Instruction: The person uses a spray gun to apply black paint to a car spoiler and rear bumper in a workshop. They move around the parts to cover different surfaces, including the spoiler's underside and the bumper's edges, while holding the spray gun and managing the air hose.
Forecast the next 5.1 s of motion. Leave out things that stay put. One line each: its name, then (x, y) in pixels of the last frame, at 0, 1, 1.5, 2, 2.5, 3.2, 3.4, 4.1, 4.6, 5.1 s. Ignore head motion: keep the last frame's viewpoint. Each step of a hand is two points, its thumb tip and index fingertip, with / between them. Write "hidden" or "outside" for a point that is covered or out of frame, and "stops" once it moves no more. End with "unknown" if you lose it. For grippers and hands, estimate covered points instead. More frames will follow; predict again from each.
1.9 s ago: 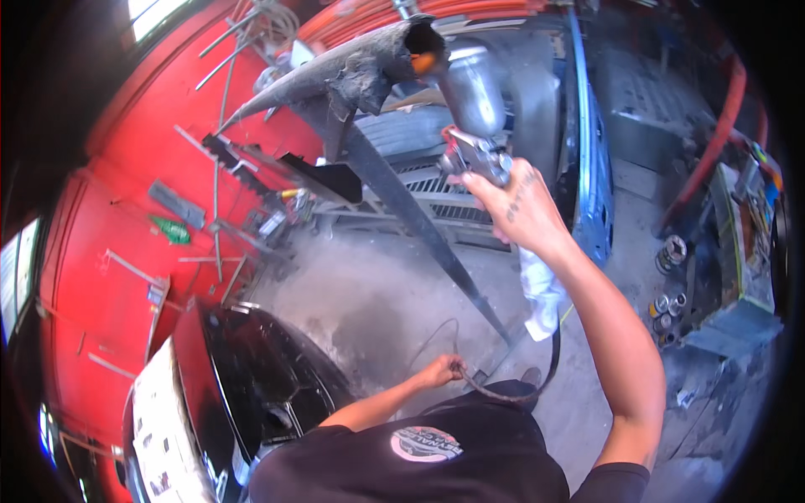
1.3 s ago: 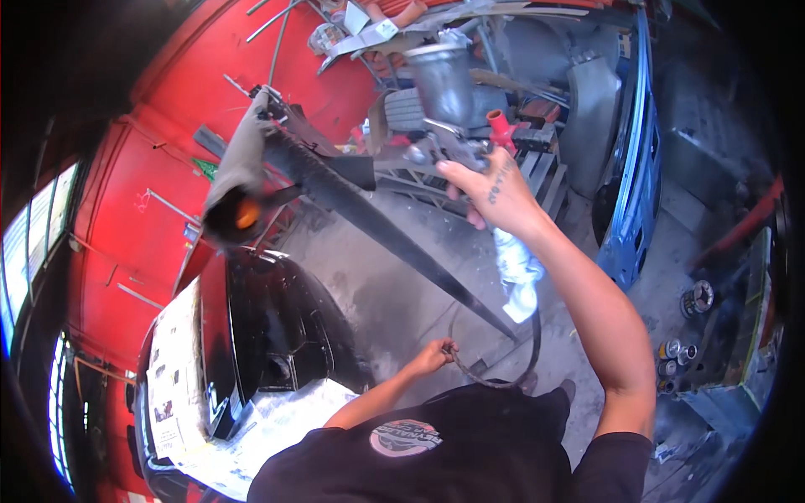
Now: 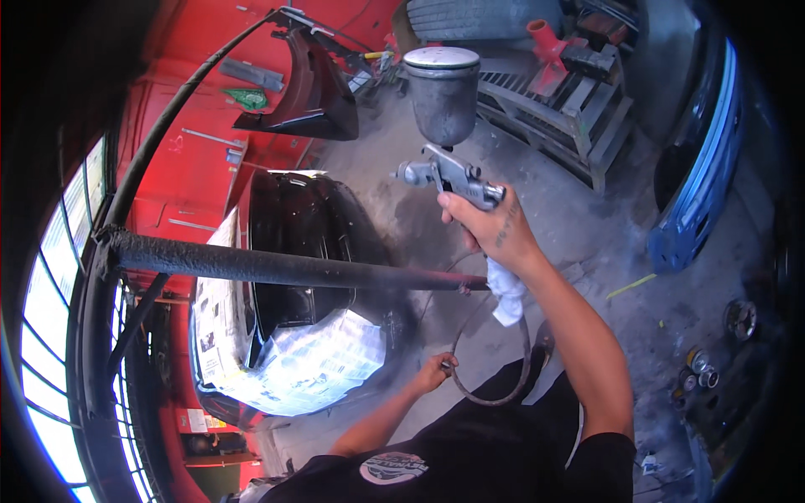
metal spray gun with paint cup: (448, 163) (383, 67) (452, 97) (423, 84) (469, 162) (433, 122) (448, 140) (436, 132) (469, 170) (487, 167)
dark air hose: (491, 402) (468, 352) (539, 377) (579, 355) (563, 369) (526, 260) (534, 254) (515, 259) (536, 263) (540, 262)
left hand: (450, 371)/(456, 365) (457, 368)/(463, 360) (493, 375)/(496, 368) (515, 361)/(519, 351) (504, 382)/(510, 372) (528, 321)/(527, 314) (533, 320)/(533, 313) (531, 323)/(530, 316) (544, 331)/(546, 326) (546, 324)/(547, 320)
right hand: (445, 197)/(453, 217) (371, 90)/(386, 105) (449, 124)/(467, 143) (428, 120)/(442, 135) (480, 190)/(483, 193) (433, 139)/(435, 144) (447, 155)/(448, 159) (432, 146)/(433, 153) (472, 190)/(464, 180) (485, 185)/(471, 171)

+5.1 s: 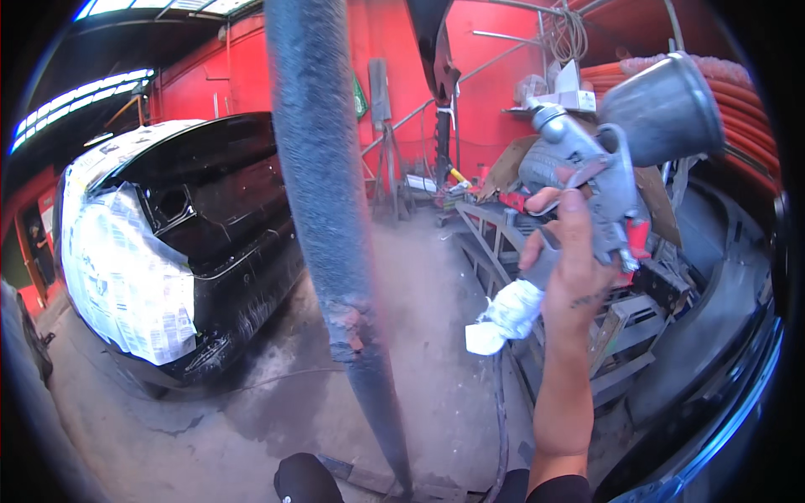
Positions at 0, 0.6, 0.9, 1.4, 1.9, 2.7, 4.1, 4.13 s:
metal spray gun with paint cup: (600, 163) (505, 178) (496, 187) (513, 218) (581, 299) outside (409, 250) (411, 248)
dark air hose: (503, 446) (440, 395) (469, 403) (464, 414) outside outside (325, 283) (328, 281)
left hand: outside outside/(382, 499) outside/(404, 501) outside outside (212, 416)/(221, 393) (326, 278)/(331, 273) (326, 279)/(331, 274)
right hand: (576, 191)/(555, 174) (488, 184)/(479, 197) (483, 197)/(474, 198) (495, 213)/(492, 224) (563, 322)/(560, 332) outside (389, 257)/(391, 265) (391, 253)/(394, 264)

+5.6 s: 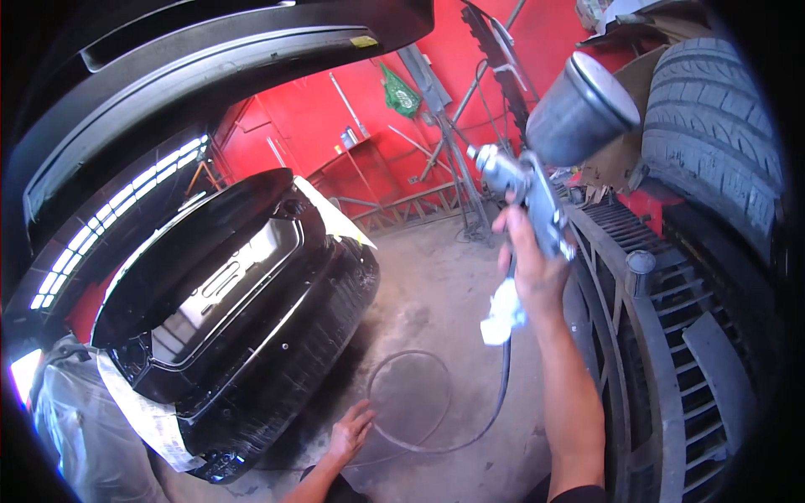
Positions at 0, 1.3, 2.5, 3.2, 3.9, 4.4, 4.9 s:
metal spray gun with paint cup: (526, 176) (540, 71) (528, 160) (539, 181) (360, 384) (556, 71) (560, 21)
dark air hose: (472, 440) (499, 369) (478, 415) (504, 442) (504, 457) (556, 448) (552, 350)
left hand: (370, 424)/(375, 412) (381, 431)/(383, 418) (382, 454)/(384, 440) (404, 465)/(409, 453) (420, 469)/(422, 458) (435, 457)/(440, 444) (437, 450)/(437, 437)
right hand: (513, 213)/(504, 211) (527, 93)/(523, 106) (512, 186)/(500, 185) (527, 227)/(513, 214) (402, 488)/(385, 396) (561, 108)/(545, 123) (544, 38)/(550, 61)

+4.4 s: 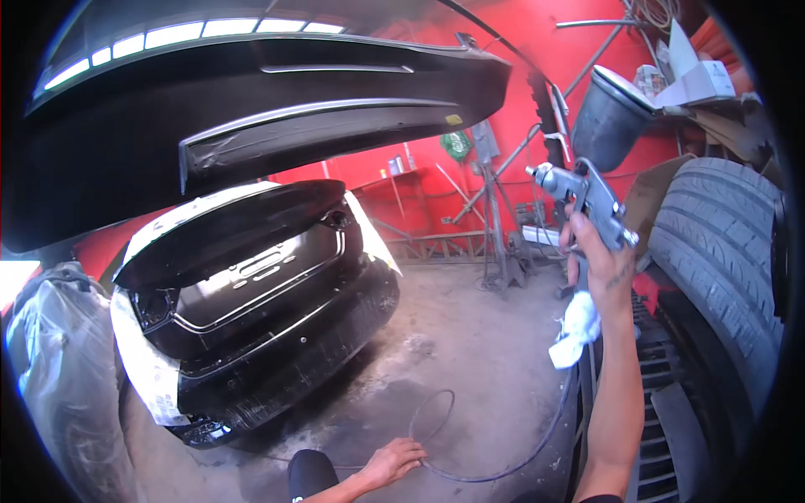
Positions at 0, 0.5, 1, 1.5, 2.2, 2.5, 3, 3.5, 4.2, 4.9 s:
metal spray gun with paint cup: (585, 186) (604, 128) (607, 163) (576, 129) (580, 82) (573, 84) outside hidden (590, 151) hidden
dark air hose: (528, 459) (539, 381) (538, 477) (539, 477) (534, 360) (542, 438) (397, 471) (500, 453) (418, 465) (425, 459)
left hand: (417, 464)/(424, 454) (425, 453)/(428, 443) (423, 477)/(428, 467) (428, 480)/(434, 471) (423, 462)/(429, 442) (418, 480)/(428, 469) (423, 502)/(422, 495) outside/(421, 495) outside/(427, 495) (419, 490)/(419, 478)
right hand: (580, 213)/(568, 218) (588, 141)/(589, 159) (601, 206)/(587, 213) (581, 177)/(562, 178) (566, 90)/(574, 108) (578, 104)/(579, 131) outside/(471, 54) unknown

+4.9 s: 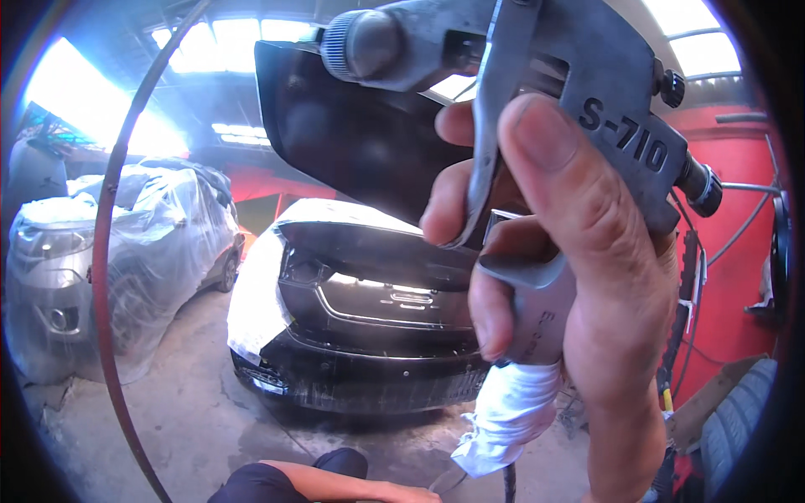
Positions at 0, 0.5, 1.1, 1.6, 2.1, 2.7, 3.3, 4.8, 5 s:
metal spray gun with paint cup: (541, 63) (695, 250) (717, 273) (725, 234) (716, 191) (723, 192) (734, 207) (568, 33) outside
dark air hose: (509, 484) outside outside (613, 445) (658, 426) (664, 353) (687, 372) hidden hidden
left hand: outside outside outside (469, 467)/(477, 466) (433, 479)/(444, 478) (433, 461)/(450, 460) (473, 476)/(485, 471) outside outside
right hand: (522, 53)/(473, 113) (687, 273)/(674, 287) (709, 289)/(700, 301) (716, 246)/(714, 266) (712, 199)/(710, 219) (711, 200)/(714, 219) (726, 214)/(730, 235) (586, 16)/(585, 39) outside

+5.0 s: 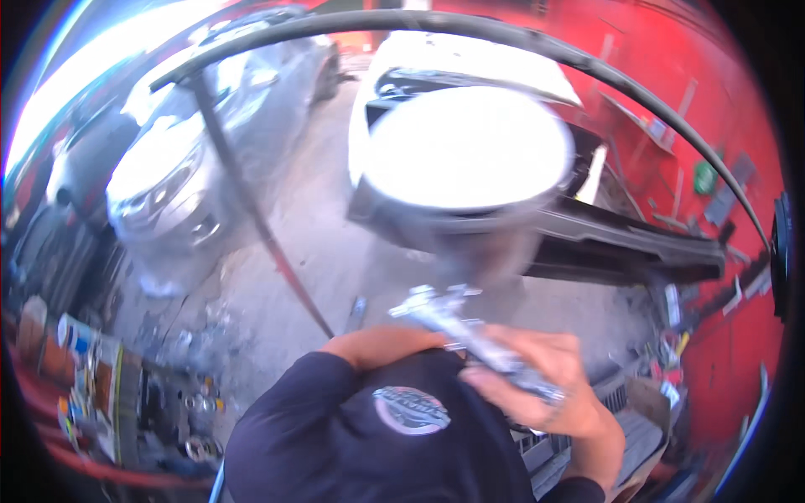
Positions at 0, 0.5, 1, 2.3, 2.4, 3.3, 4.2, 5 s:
metal spray gun with paint cup: (468, 314) (589, 335) (682, 374) (641, 374) (634, 373) (588, 376) (527, 373) (544, 392)
dark air hose: (521, 433) (501, 429) (493, 404) (490, 409) (491, 415) (465, 402) (440, 421) (419, 385)
left hand: (462, 363)/(468, 355) (442, 351)/(449, 344) (436, 344)/(442, 339) (441, 345)/(447, 341) (437, 346)/(444, 342) (417, 333)/(425, 332) (416, 366)/(424, 359) (410, 323)/(423, 323)
right hand: (475, 377)/(484, 332) (569, 370)/(587, 349) (661, 373)/(651, 379) (629, 381)/(622, 386) (624, 380)/(618, 384) (574, 388)/(582, 382) (514, 403)/(532, 388) (517, 394)/(528, 393)

